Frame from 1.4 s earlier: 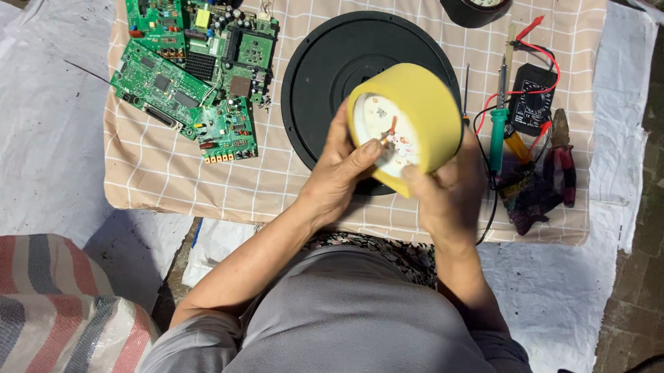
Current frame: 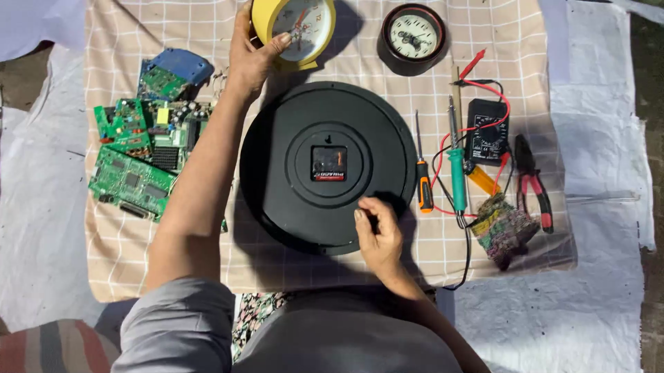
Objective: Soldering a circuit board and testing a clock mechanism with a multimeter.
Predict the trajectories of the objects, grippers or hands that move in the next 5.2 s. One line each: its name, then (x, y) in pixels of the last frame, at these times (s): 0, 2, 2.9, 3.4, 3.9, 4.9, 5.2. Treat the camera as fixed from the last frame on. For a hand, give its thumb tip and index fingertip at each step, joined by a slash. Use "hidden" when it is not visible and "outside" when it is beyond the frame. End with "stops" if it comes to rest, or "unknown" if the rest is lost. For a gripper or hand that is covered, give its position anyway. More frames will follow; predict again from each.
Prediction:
yellow alarm clock: (295, 29) (292, 47) stops
left hand: (290, 40)/outside (236, 234)/(225, 211) (253, 216)/(244, 193) (253, 209)/(245, 187) (161, 77)/(163, 72) (167, 116)/(158, 105) (140, 184)/(131, 185)

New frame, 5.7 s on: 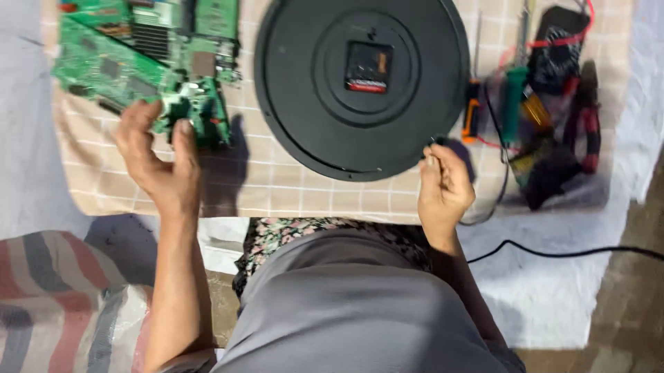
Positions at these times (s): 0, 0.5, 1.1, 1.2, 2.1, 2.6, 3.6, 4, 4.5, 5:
yellow lighter: (535, 110) (535, 110) (535, 110) (535, 110) (535, 110) (533, 107) (482, 97) stops
green-handled soldering iron: (516, 81) (516, 81) (516, 81) (516, 81) (516, 81) (516, 81) (527, 85) (514, 83) (522, 94) (522, 94)
left hand: (186, 121)/(159, 106) (285, 150)/(255, 124) (276, 127)/(249, 106) (272, 122)/(250, 103) (296, 131)/(269, 104) (293, 130)/(271, 105) (296, 134)/(276, 113) stops
right hand: (433, 159)/(435, 150) (424, 166)/(449, 146) (414, 164)/(435, 144) (419, 152)/(434, 131) (455, 125)/(476, 110) (538, 115)/(543, 98) (492, 104)/(519, 87) (488, 98)/(503, 84) (573, 28)/(601, 22) (570, 41)/(583, 20)

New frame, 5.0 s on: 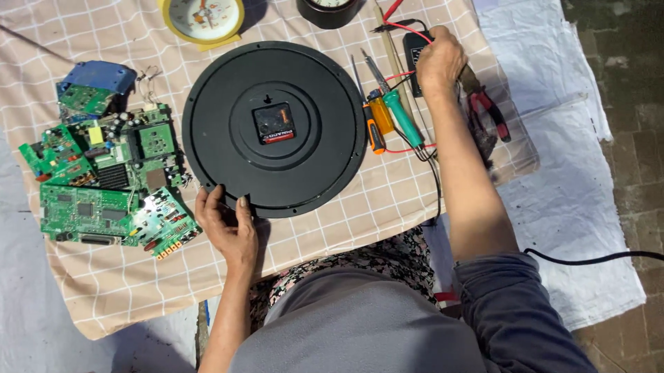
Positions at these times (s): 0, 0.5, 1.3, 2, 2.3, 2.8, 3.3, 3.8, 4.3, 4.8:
green-handled soldering iron: (393, 102) (393, 102) (393, 102) (393, 102) (395, 147) (431, 209) (421, 89) (406, 83) stops
red and black multimeter probes: (392, 15) (406, 44) (346, 123) (317, 152) (276, 156) (223, 167) (278, 215) (270, 215) (273, 214) (287, 221)
left hand: (240, 201)/(218, 190) (239, 201)/(218, 189) (251, 217)/(240, 206) (326, 177)/(333, 176) (291, 182)/(297, 176) (235, 181)/(239, 172) (287, 242)/(306, 237) (290, 236)/(305, 228) (291, 235)/(306, 227) (319, 248)/(328, 240)
right hand: (432, 48)/(432, 31) (423, 69)/(433, 47) (347, 163)/(347, 152) (389, 173)/(389, 163) (400, 175)/(399, 159) (467, 227)/(459, 212) (428, 114)/(431, 102) (361, 142)/(366, 127) (373, 138)/(374, 124) (325, 207)/(309, 185)

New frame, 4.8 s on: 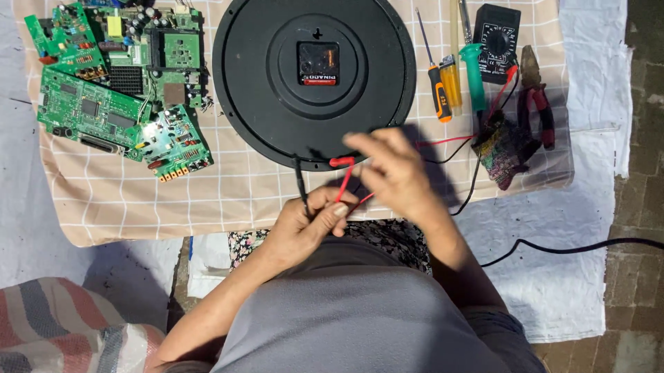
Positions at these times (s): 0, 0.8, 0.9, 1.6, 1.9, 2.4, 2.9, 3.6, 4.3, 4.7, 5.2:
red and black multimeter probes: (322, 172) (361, 193) (357, 196) (360, 171) (366, 169) (377, 148) (386, 92) (369, 71) (360, 75) stops
left hand: (345, 208)/(355, 204) (346, 192)/(349, 157) (348, 186)/(350, 158) (347, 182)/(350, 173) (352, 181)/(355, 168) (314, 81)/(303, 40) (314, 81)/(313, 35) (314, 73)/(308, 37) stops
right hand: (356, 169)/(348, 140) (351, 194)/(350, 180) (353, 195)/(352, 180) (365, 163)/(368, 148) (359, 167)/(359, 157) (396, 138)/(387, 133) (416, 79)/(406, 79) (397, 60)/(394, 64) (382, 68)/(383, 71) (377, 67)/(378, 70) (372, 71)/(373, 71)

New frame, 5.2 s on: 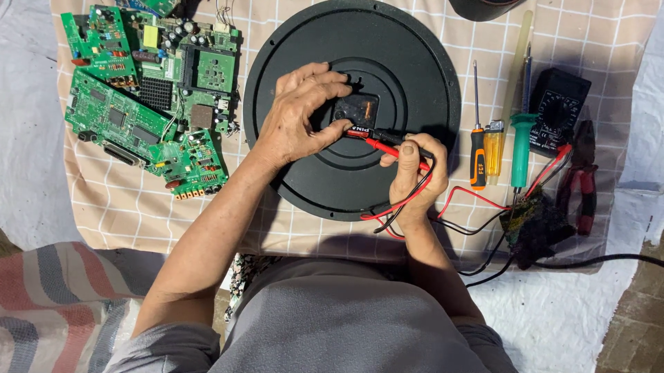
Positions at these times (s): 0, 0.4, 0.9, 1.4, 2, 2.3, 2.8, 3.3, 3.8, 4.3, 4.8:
right hand: (410, 145)/(410, 140) (409, 146)/(409, 142) (408, 147)/(409, 142) (408, 147)/(409, 142) (408, 148)/(409, 143) (408, 147)/(409, 144) (409, 149)/(410, 142) (413, 150)/(414, 145) (408, 163)/(409, 154) (396, 162)/(403, 152) (384, 166)/(390, 153)

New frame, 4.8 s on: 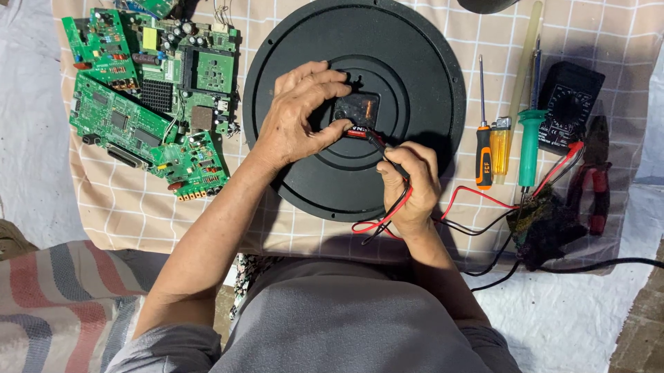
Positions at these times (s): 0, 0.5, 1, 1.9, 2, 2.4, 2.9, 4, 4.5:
red and black multimeter probes: (386, 150) (386, 150) (383, 149) (383, 149) (384, 149) (383, 148) (383, 148) (405, 150) (384, 155)
right hand: (385, 166)/(392, 152) (386, 165)/(390, 153) (382, 165)/(387, 153) (383, 166)/(388, 154) (383, 166)/(388, 154) (382, 165)/(387, 153) (383, 164)/(388, 152) (437, 151)/(434, 142) (405, 158)/(405, 148)

